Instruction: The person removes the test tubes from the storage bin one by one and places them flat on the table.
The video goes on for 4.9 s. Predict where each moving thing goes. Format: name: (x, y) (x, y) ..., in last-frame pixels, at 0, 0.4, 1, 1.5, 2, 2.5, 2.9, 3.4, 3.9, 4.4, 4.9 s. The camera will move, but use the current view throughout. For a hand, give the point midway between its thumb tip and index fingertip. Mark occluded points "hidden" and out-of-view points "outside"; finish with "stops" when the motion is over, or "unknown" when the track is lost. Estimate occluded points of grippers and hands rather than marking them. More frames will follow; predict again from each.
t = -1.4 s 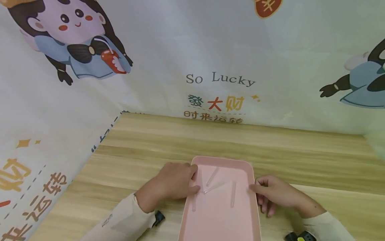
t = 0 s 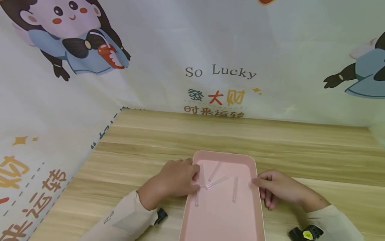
pink plastic tray: (223, 199) (223, 199) (222, 198) (222, 198) (222, 198) (223, 197) (223, 196) (223, 197) (224, 197) (227, 195) (229, 194)
clear test tube: (197, 197) (197, 197) (197, 196) (196, 195) (195, 193) (198, 185) (196, 179) (195, 167) (191, 162) (189, 161) (188, 159)
left hand: (190, 178) (191, 179) (191, 181) (192, 182) (191, 182) (194, 177) (194, 170) (190, 160) (187, 153) (184, 154) (183, 153)
right hand: (248, 183) (247, 183) (247, 182) (247, 183) (246, 182) (247, 181) (246, 181) (246, 181) (247, 180) (250, 178) (252, 176)

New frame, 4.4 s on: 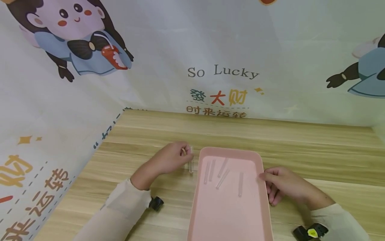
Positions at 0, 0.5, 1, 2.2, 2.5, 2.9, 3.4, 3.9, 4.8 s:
clear test tube: (207, 173) (207, 173) (207, 173) (207, 173) (207, 173) (207, 173) (207, 173) (207, 173) (218, 168)
left hand: (186, 154) (186, 153) (185, 154) (184, 152) (187, 151) (193, 154) (199, 155) (203, 160) (203, 164)

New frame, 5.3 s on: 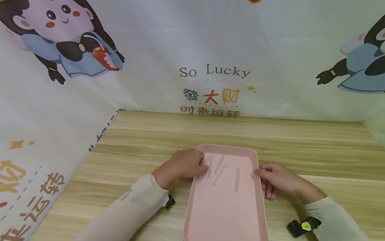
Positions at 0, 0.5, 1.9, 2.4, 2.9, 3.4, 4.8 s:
clear test tube: (203, 169) (203, 168) (198, 157) (189, 152) (180, 155) (178, 158) (180, 159)
left hand: (197, 164) (197, 164) (195, 155) (186, 151) (175, 152) stops

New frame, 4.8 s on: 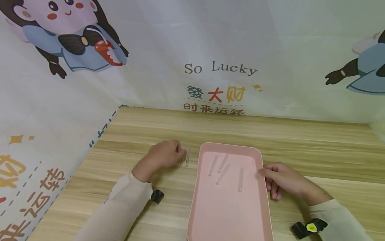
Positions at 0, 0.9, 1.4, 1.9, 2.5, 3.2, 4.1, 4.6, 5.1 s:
clear test tube: (213, 165) (213, 165) (213, 165) (213, 165) (213, 165) (214, 164) (215, 163) (213, 156) (203, 148)
left hand: (178, 151) (186, 153) (193, 155) (204, 158) (206, 162) (205, 164) (205, 163) (203, 157) (196, 152)

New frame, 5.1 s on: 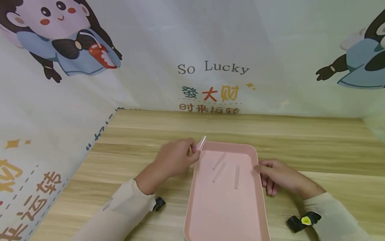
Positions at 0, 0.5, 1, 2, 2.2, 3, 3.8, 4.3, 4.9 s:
clear test tube: (199, 147) (189, 147) (179, 151) (175, 155) (176, 156) (176, 156) (177, 155) hidden hidden
left hand: (192, 152) (183, 151) (176, 150) (168, 154) (169, 155) (169, 155) (170, 153) (177, 153) (194, 156)

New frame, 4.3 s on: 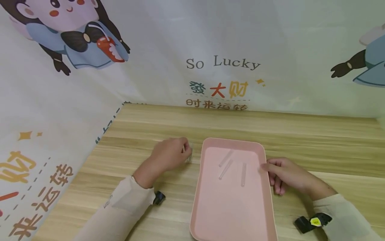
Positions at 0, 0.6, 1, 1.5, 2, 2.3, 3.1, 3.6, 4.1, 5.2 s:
clear test tube: (226, 159) (226, 159) (226, 159) (226, 159) (226, 158) (226, 157) (227, 157) (228, 158) (227, 158) (217, 150)
left hand: (184, 149) (201, 152) (208, 156) (212, 156) (214, 158) (213, 159) (214, 160) (212, 160) (212, 159) (202, 157)

